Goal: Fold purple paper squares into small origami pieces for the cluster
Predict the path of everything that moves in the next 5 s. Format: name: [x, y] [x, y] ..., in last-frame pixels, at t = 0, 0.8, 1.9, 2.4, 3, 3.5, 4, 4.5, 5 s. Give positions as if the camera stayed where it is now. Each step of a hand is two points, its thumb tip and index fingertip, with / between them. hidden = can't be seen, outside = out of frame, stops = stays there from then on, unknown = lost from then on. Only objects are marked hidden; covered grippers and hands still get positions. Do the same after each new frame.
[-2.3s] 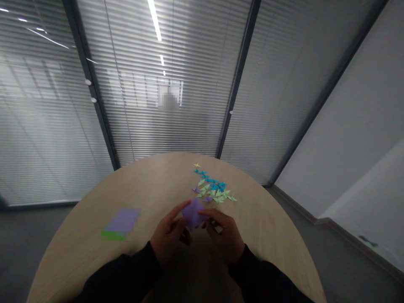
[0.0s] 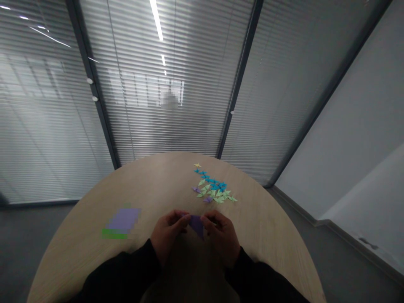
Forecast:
purple paper square: [197, 225] [191, 219] [198, 211] [186, 218] [187, 220] [187, 218] [194, 212] stops
left hand: [191, 216]/[189, 216] [191, 213]/[191, 222] [197, 223]/[197, 234] [182, 204]/[182, 219] [182, 204]/[183, 213] [182, 206]/[183, 208] [191, 212]/[191, 212] [190, 214]/[186, 213] [185, 210]/[185, 207]
right hand: [202, 218]/[202, 223] [199, 219]/[200, 224] [206, 214]/[206, 219] [194, 220]/[194, 225] [192, 222]/[193, 229] [192, 221]/[190, 226] [192, 222]/[196, 228] [202, 217]/[207, 222] [201, 228]/[191, 216]

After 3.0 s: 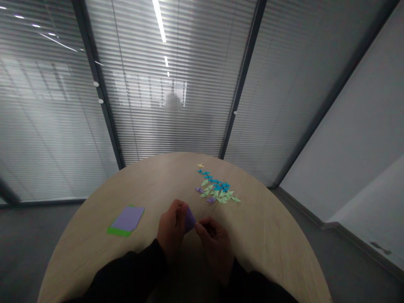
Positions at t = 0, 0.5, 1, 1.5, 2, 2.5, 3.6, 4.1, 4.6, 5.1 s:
purple paper square: [190, 220] [190, 218] [197, 212] [197, 217] [197, 215] [202, 215] [200, 222] [195, 229] [201, 227] [201, 222]
left hand: [185, 205]/[186, 213] [185, 206]/[186, 208] [194, 212]/[193, 212] [193, 215]/[189, 213] [188, 210]/[188, 207] [196, 225]/[191, 225] [195, 221]/[197, 219] [199, 236]/[198, 239] [198, 233]/[197, 241] [199, 231]/[199, 238]
right hand: [195, 222]/[196, 229] [195, 221]/[193, 226] [195, 222]/[198, 228] [205, 217]/[210, 222] [204, 228]/[194, 216] [205, 219]/[202, 221] [204, 215]/[204, 222] [199, 227]/[199, 232] [197, 228]/[198, 230] [196, 228]/[195, 231]

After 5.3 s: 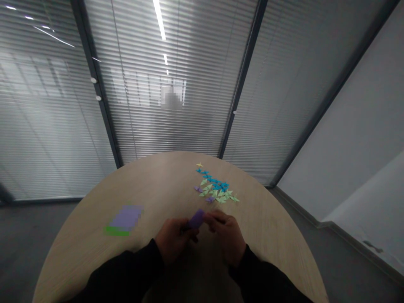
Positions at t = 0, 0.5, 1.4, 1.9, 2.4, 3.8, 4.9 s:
left hand: [197, 230]/[196, 238] [199, 234]/[196, 243] [197, 224]/[190, 234] [195, 221]/[194, 228] [188, 213]/[191, 208] [195, 224]/[193, 223] [196, 226]/[198, 217]
right hand: [206, 214]/[205, 220] [202, 220]/[202, 213] [206, 224]/[202, 217] [207, 231]/[197, 227] [205, 223]/[202, 223] [201, 221]/[199, 219] [202, 218]/[200, 219]

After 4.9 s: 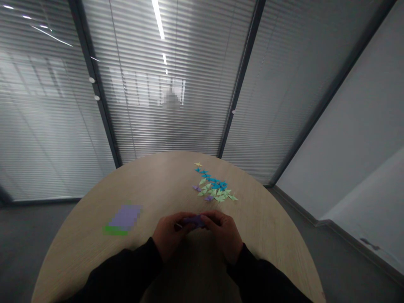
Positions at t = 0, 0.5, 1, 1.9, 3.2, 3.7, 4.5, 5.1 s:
purple paper square: [194, 221] [197, 219] [194, 220] [173, 210] [188, 214] [194, 211] [196, 214] [195, 215]
left hand: [194, 225]/[197, 216] [194, 220]/[192, 225] [195, 219]/[194, 222] [180, 202]/[182, 206] [189, 210]/[184, 205] [183, 219]/[189, 214] [190, 218]/[186, 207] [190, 214]/[186, 214]
right hand: [201, 217]/[199, 218] [195, 224]/[192, 221] [198, 217]/[195, 224] [186, 230]/[186, 237] unknown

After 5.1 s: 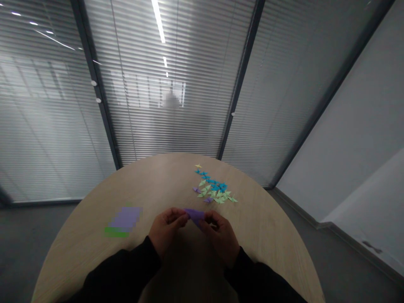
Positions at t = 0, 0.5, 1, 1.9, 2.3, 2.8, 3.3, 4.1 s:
purple paper square: [195, 216] [199, 218] [195, 223] [194, 225] [194, 226] [198, 224] [196, 216] [193, 218]
left hand: [190, 216]/[186, 215] [196, 225]/[196, 220] [192, 222]/[192, 222] [194, 219]/[194, 222] [194, 220]/[193, 223] [194, 220]/[192, 225] [194, 221]/[195, 223] [195, 221]/[195, 224]
right hand: [198, 220]/[198, 221] [197, 220]/[197, 221] [199, 222]/[197, 218] [199, 222]/[201, 222] [199, 222]/[199, 222] [202, 219]/[202, 212] [199, 220]/[198, 221] [198, 224]/[196, 224]

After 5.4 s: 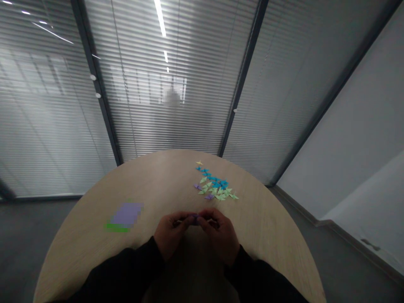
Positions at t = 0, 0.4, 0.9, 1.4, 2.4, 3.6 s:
purple paper square: [195, 220] [195, 220] [195, 217] [194, 217] [194, 221] [198, 228]
left hand: [195, 217]/[198, 217] [195, 215]/[197, 220] [196, 218]/[197, 222] [199, 221]/[197, 226] [199, 222]/[198, 230] [195, 244]/[200, 233]
right hand: [199, 218]/[199, 216] [198, 219]/[197, 219] [200, 215]/[199, 217] [197, 217]/[196, 220] [197, 217]/[196, 221] [203, 227]/[201, 226]

